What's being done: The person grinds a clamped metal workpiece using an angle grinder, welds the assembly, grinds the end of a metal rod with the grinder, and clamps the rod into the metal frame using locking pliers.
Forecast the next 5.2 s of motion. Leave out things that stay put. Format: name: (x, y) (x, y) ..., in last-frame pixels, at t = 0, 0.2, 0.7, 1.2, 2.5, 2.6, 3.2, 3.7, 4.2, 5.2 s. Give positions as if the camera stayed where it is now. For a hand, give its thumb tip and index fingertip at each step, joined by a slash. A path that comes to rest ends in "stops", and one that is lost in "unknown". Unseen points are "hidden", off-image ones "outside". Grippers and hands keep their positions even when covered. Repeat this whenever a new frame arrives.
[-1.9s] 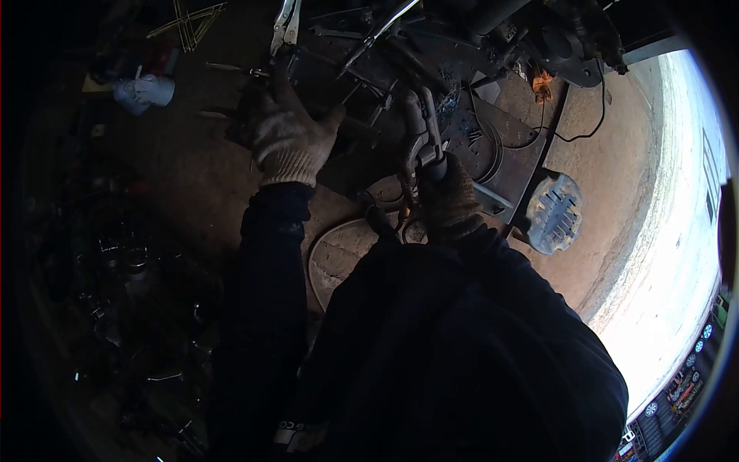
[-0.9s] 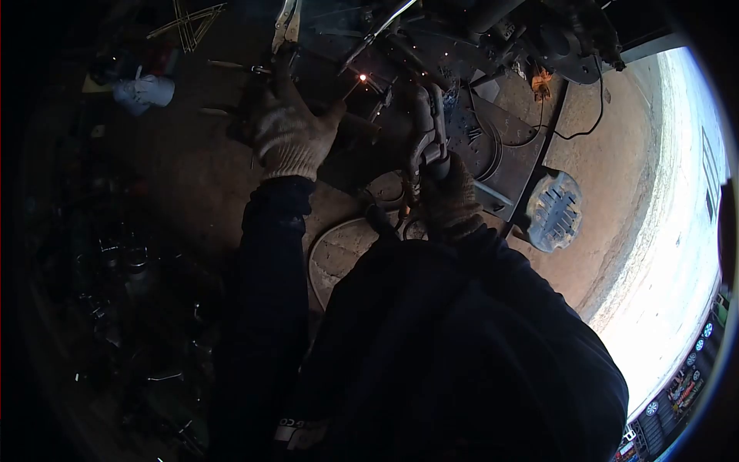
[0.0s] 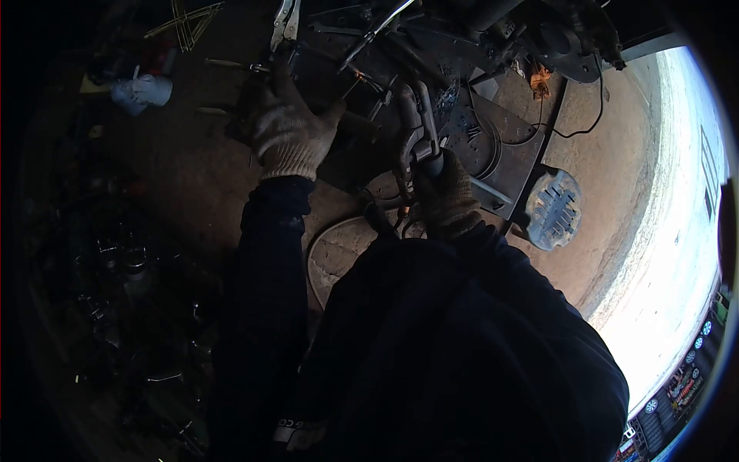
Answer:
welding electrode holder: (421, 128) (419, 127) (441, 125) (456, 129) (577, 124) (617, 111) hidden outside hidden hidden
left hand: (331, 102)/(276, 61) (341, 102)/(284, 60) (337, 103)/(274, 63) (333, 105)/(272, 64) (336, 111)/(270, 54) (346, 123)/(274, 78) (356, 320)/(340, 312) (306, 271)/(296, 258) (239, 205)/(239, 198) (200, 161)/(205, 163)
right hand: (410, 173)/(424, 147) (408, 172)/(419, 154) (422, 165)/(427, 152) (437, 168)/(443, 158) (560, 162)/(560, 139) (593, 146)/(589, 118) unknown

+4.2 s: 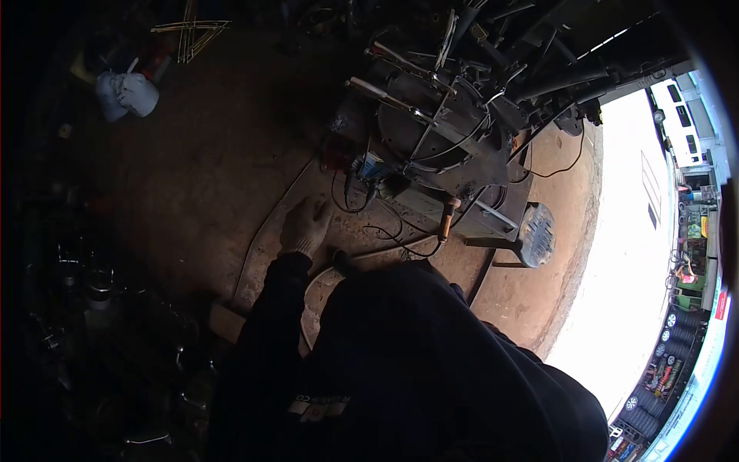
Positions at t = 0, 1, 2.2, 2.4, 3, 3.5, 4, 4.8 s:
curved thin metal rod: hidden hidden (361, 135) (350, 115) (376, 106) (394, 116) (388, 115) (348, 127)
left hand: (330, 205)/(320, 201) (268, 151)/(268, 156) (353, 89)/(355, 86) (348, 88)/(350, 91) (380, 79)/(384, 85) (393, 102)/(378, 104) (388, 103)/(386, 108) (350, 113)/(351, 125)
right hand: (470, 310)/(466, 318) (400, 284)/(396, 292) (352, 145)/(352, 155) (341, 146)/(348, 146) (370, 143)/(384, 140) (391, 147)/(403, 163) (393, 145)/(395, 145) (365, 165)/(373, 175)

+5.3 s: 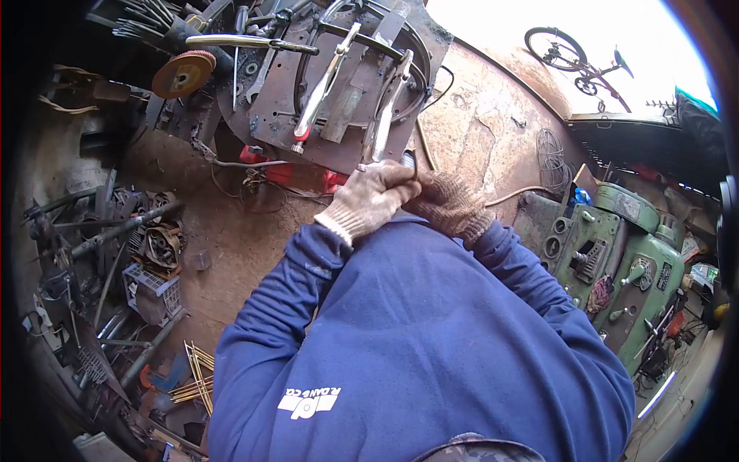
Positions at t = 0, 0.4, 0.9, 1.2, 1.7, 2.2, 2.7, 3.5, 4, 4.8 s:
curved thin metal rod: (413, 169) (419, 171) (353, 149) (355, 128) (353, 115) (360, 109) (361, 97) (359, 100) (361, 97) (366, 98)
left hand: (414, 191)/(422, 183) (424, 191)/(431, 182) (326, 155)/(337, 145) (323, 130)/(331, 124) (337, 123)/(346, 115) (363, 140)/(342, 123) (351, 102)/(356, 123) (353, 104)/(358, 125) (358, 93)/(361, 121) (355, 100)/(364, 116)
right hand: (404, 205)/(397, 183) (413, 195)/(407, 179) (425, 140)/(430, 130) (393, 121)/(374, 128) (402, 104)/(393, 112) (399, 101)/(390, 111) (399, 89)/(401, 107) (400, 95)/(397, 105) (402, 95)/(398, 108) (456, 130)/(445, 133)

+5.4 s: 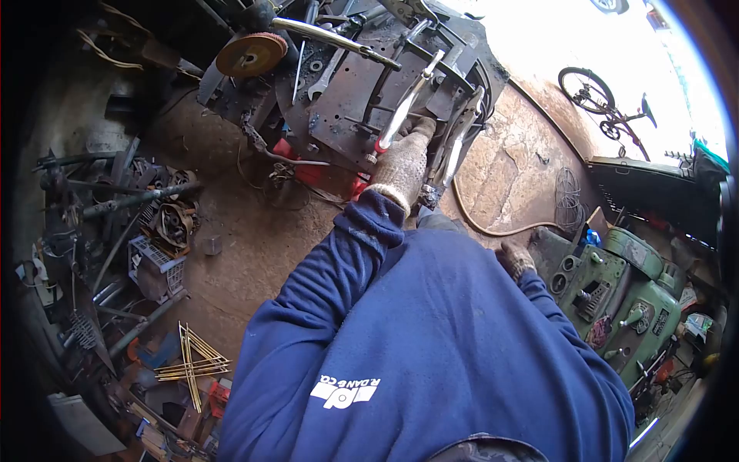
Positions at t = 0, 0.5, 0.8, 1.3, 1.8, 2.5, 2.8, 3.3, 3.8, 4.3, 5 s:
curved thin metal rod: (424, 119) (437, 119) (429, 119) (429, 120) (433, 119) (440, 120) (433, 120) (434, 119) (432, 118) (433, 119) (373, 220)
left hand: (429, 125)/(429, 135) (433, 115)/(423, 152) (416, 120)/(417, 127) (399, 114)/(407, 120) (404, 120)/(415, 129) (414, 117)/(423, 129) (422, 119)/(431, 127) (422, 122)/(424, 134) (419, 121)/(424, 126) (423, 119)/(428, 128) (354, 223)/(357, 209)
right hand: (497, 249)/(500, 252) (485, 223)/(483, 224) (493, 234)/(492, 240) (505, 227)/(502, 230) (520, 223)/(516, 227) (512, 221)/(507, 226) (493, 227)/(492, 229) (494, 234)/(490, 238) (499, 216)/(496, 218) (505, 225)/(503, 228) (500, 209)/(499, 211)

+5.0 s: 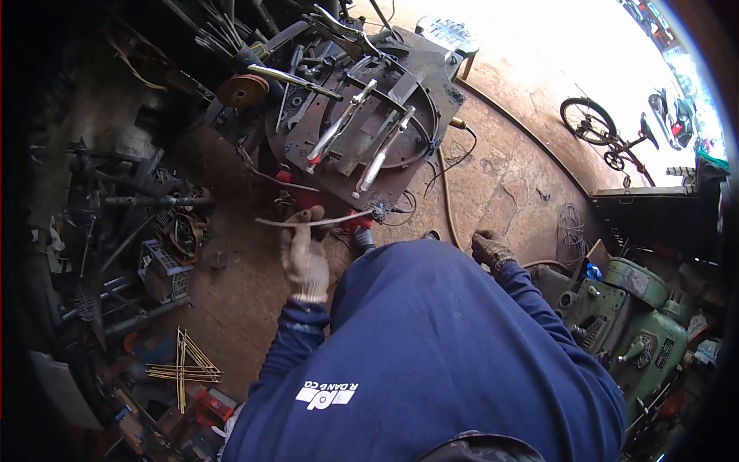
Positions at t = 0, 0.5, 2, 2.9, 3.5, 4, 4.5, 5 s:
curved thin metal rod: (314, 223) (447, 168) (356, 155) (367, 146) stops
left hand: (297, 223)/(302, 213) (438, 195)/(438, 184) (343, 153)/(353, 157) (360, 141)/(374, 147) (365, 142)/(374, 147) (365, 142)/(365, 154) (364, 134)/(375, 141) (364, 134)/(373, 140)
right hand: (472, 234)/(473, 237) (418, 221)/(407, 193) (384, 161)/(362, 166) (403, 146)/(394, 151) (406, 143)/(394, 153) stops

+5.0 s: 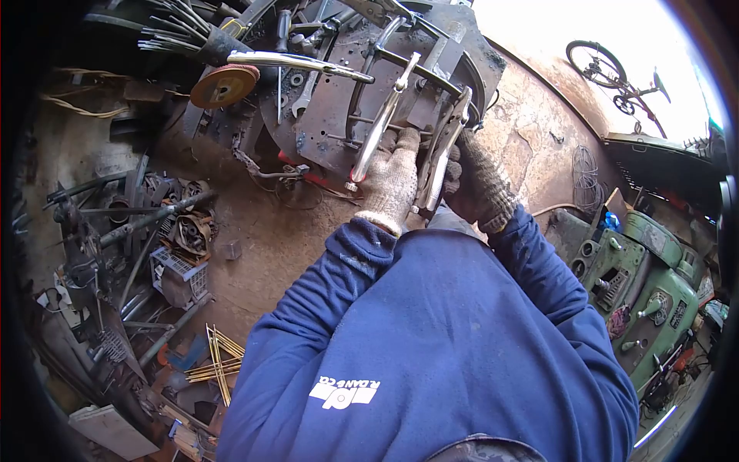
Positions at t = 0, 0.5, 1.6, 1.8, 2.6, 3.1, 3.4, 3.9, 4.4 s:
curved thin metal rod: (413, 131) (414, 130) (416, 141) (418, 141) (414, 142) (413, 173) (413, 198) (531, 163) (518, 129)
left hand: (411, 127)/(418, 129) (407, 129)/(414, 139) (368, 142)/(381, 145) (376, 147)/(380, 141) (367, 153)/(360, 139) (362, 168)/(373, 172) (396, 210)/(395, 204) (537, 197)/(522, 161) (519, 155)/(508, 138)
right hand: (461, 130)/(449, 142) (460, 127)/(452, 142) (466, 134)/(441, 129) (466, 136)/(441, 130) (463, 137)/(445, 141) (456, 166)/(432, 167) (466, 181)/(443, 176) (543, 183)/(525, 189) (533, 129)/(513, 122)

